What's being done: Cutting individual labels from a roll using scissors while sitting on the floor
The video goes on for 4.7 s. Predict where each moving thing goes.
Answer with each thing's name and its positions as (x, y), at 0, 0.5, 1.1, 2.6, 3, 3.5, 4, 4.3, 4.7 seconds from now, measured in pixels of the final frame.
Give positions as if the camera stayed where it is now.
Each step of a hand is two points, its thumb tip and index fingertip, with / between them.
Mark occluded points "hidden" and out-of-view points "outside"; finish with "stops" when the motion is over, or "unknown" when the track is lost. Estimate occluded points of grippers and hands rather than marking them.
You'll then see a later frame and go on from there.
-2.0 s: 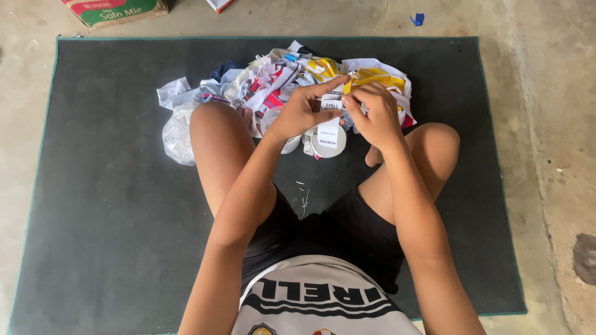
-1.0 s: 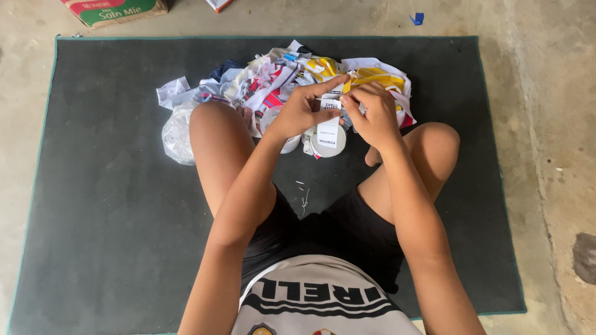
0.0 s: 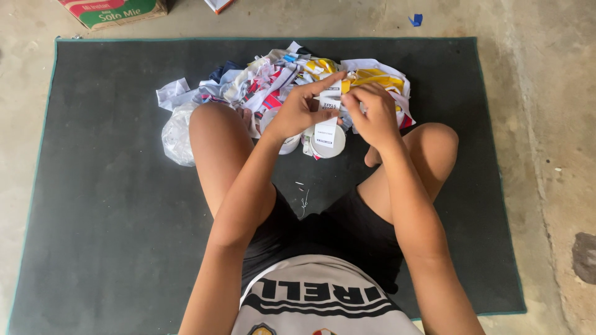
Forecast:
small thread-snip scissors: (342, 98) (353, 100) (357, 82) (345, 90) stops
left hand: (334, 113)/(342, 72) (343, 115)/(346, 70) (331, 102)/(332, 76) (338, 100)/(337, 93) stops
right hand: (341, 93)/(346, 102) (336, 104)/(340, 105) (365, 82)/(352, 89) (349, 92)/(350, 87) (347, 92)/(349, 87) (348, 92)/(349, 87) (348, 91)/(350, 88) (352, 89)/(351, 87) (346, 92)/(347, 86)

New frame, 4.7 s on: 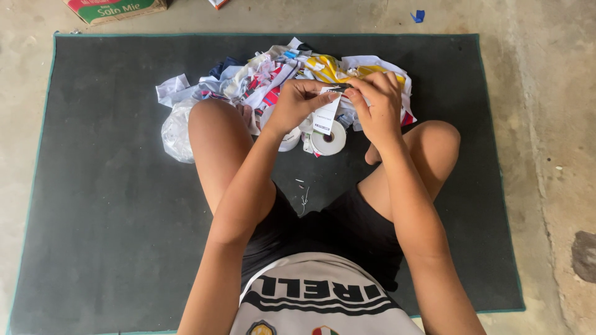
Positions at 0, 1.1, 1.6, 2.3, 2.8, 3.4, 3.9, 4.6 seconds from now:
small thread-snip scissors: (344, 87) (342, 90) (342, 89) (341, 91) (339, 92) (403, 83) (363, 105) (359, 99)
right hand: (348, 89)/(349, 83) (345, 91)/(348, 87) (346, 89)/(347, 86) (344, 91)/(347, 87) (343, 91)/(346, 88) (423, 69)/(387, 78) (343, 107)/(347, 107) (337, 98)/(341, 97)

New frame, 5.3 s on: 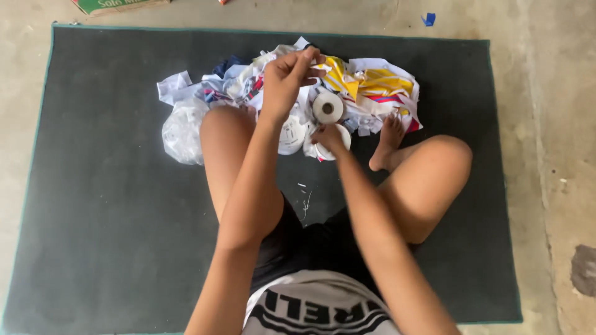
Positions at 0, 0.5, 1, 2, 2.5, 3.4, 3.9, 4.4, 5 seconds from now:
white printed label strip: (325, 102) (310, 88) (342, 78) (343, 105) (334, 100) (343, 101) (347, 114) stops
small thread-snip scissors: (319, 136) (316, 131) (398, 74) (379, 113) (384, 101) (368, 101) (370, 101) (367, 104) (366, 104)
left hand: (310, 52)/(321, 57) (320, 38)/(335, 54) (332, 58)/(363, 87) (352, 95)/(354, 88) (335, 92)/(314, 47) (348, 108)/(346, 70) (353, 119)/(356, 80) (351, 121)/(355, 84) (351, 122)/(355, 87)
right hand: (313, 137)/(315, 137) (309, 130)/(307, 135) (373, 66)/(358, 58) (348, 112)/(348, 106) (355, 113)/(359, 108) (372, 95)/(375, 120) (378, 94)/(374, 110) (368, 98)/(370, 110) (366, 99)/(370, 111)

